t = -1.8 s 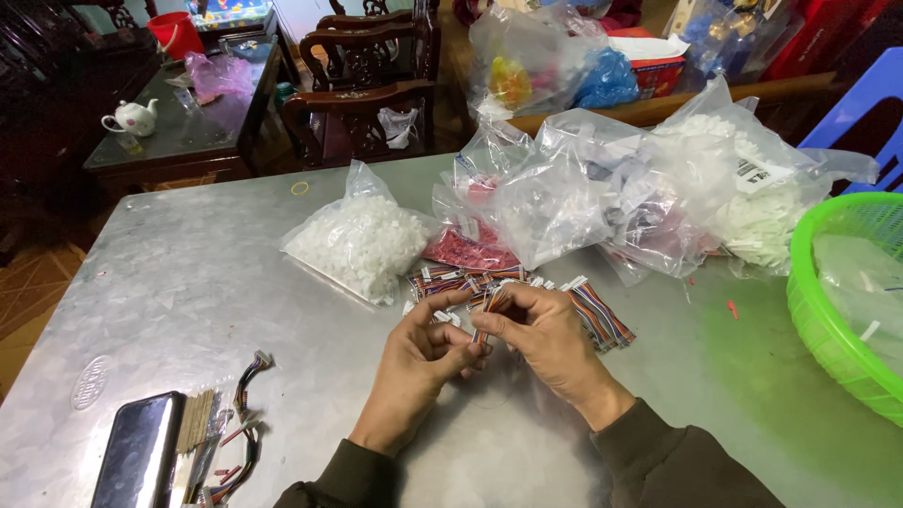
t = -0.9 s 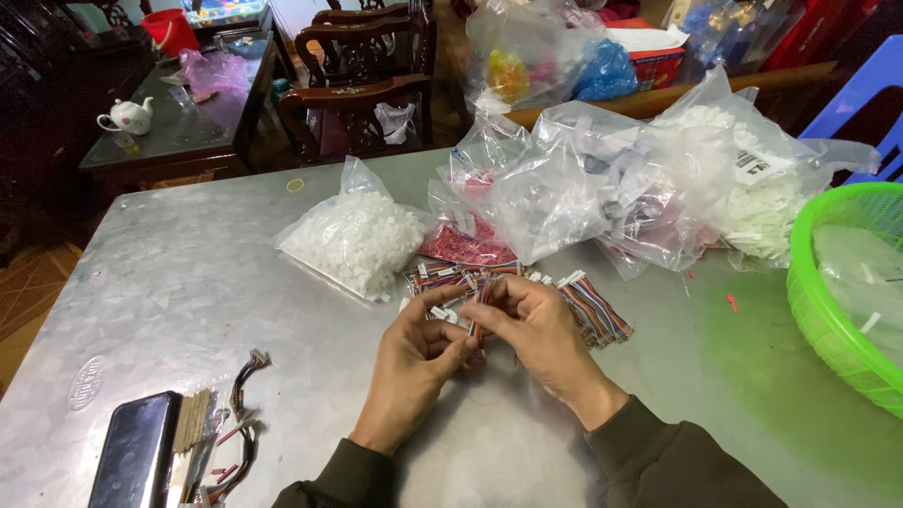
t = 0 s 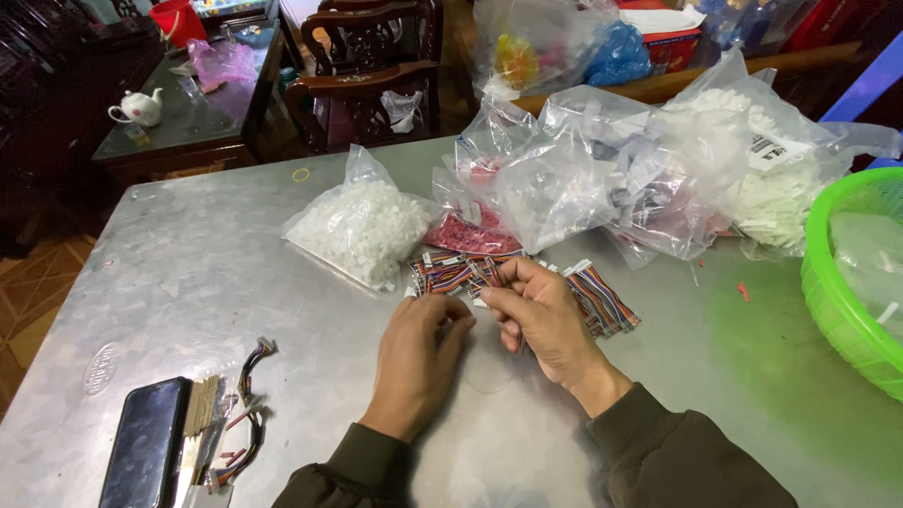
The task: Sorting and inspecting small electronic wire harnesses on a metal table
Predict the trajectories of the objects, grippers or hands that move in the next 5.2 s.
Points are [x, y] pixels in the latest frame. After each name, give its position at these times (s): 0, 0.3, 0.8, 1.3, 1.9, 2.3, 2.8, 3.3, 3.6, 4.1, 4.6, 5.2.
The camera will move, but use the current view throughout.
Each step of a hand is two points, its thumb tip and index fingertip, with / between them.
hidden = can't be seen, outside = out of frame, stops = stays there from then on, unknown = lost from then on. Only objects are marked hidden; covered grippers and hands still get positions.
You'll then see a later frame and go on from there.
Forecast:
small white plastic connector: hidden [447, 287] [451, 299] [454, 294] [456, 297] stops
left hand: [470, 322]/[465, 319] [446, 293]/[443, 280] [452, 302]/[450, 289] [451, 296]/[454, 277] [452, 296]/[458, 283] [456, 294]/[460, 285] [462, 309]/[464, 284] [463, 310]/[466, 284] [456, 309]/[460, 285] [459, 298]/[463, 292] [463, 311]/[463, 284] [461, 311]/[463, 285]
right hand: [481, 293]/[494, 296] [480, 297]/[486, 292] [469, 300]/[477, 297] [466, 307]/[473, 304] [463, 316]/[470, 314] [468, 305]/[470, 309] [473, 310]/[478, 303] [474, 313]/[477, 305] [466, 311]/[471, 306] [465, 312]/[473, 299] [474, 313]/[486, 309] [463, 316]/[475, 311]

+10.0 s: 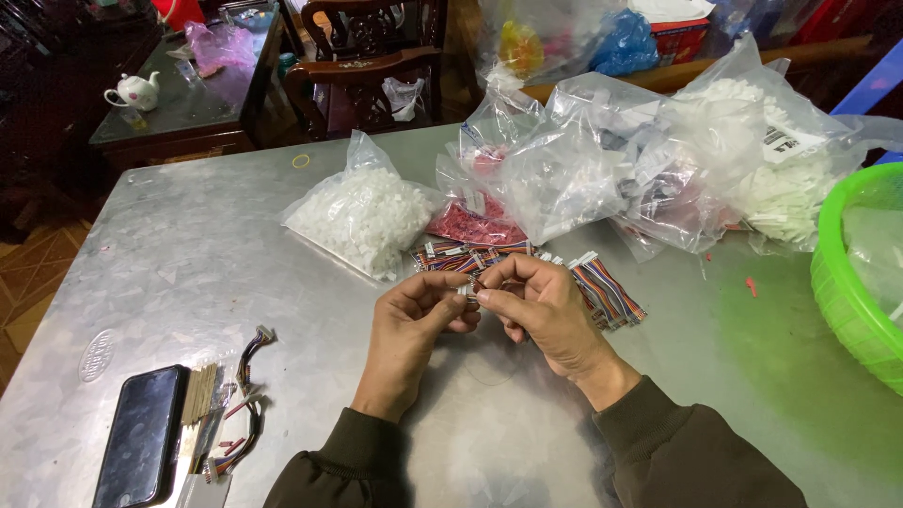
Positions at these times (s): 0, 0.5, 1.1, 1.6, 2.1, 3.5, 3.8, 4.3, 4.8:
multicolored wire harness: [490, 286] [489, 288] [493, 286] [486, 291] [484, 296] [484, 297] [484, 298] [530, 306] [518, 291]
small white plastic connector: [466, 291] [469, 291] [466, 295] [465, 294] [469, 297] [470, 299] [470, 299] [513, 263] hidden
left hand: [464, 297]/[465, 276] [465, 288]/[469, 284] [466, 299]/[471, 279] [465, 296]/[469, 281] [464, 297]/[471, 283] [464, 297]/[472, 280] [465, 297]/[472, 279] [422, 270]/[430, 259] [413, 267]/[423, 268]
right hand: [474, 296]/[485, 294] [473, 304]/[486, 300] [478, 300]/[490, 297] [475, 299]/[489, 296] [478, 302]/[492, 301] [480, 304]/[491, 302] [480, 306]/[489, 305] [529, 270]/[532, 266] [505, 299]/[501, 260]

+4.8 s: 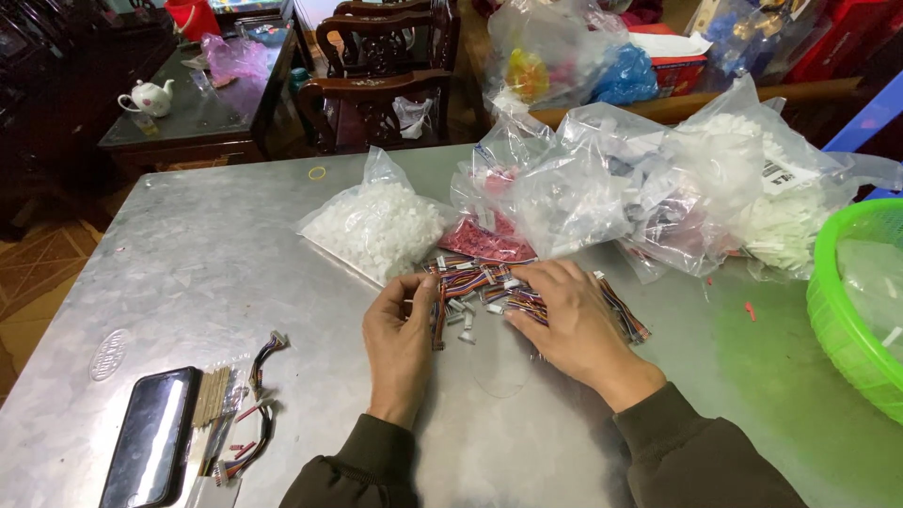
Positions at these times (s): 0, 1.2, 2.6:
multicolored wire harness: [439, 313] [441, 306] [502, 292]
left hand: [429, 279]/[437, 280] [447, 317]/[446, 287] [490, 318]/[487, 289]
right hand: [515, 314]/[512, 276] [502, 320]/[488, 314] [492, 306]/[493, 309]

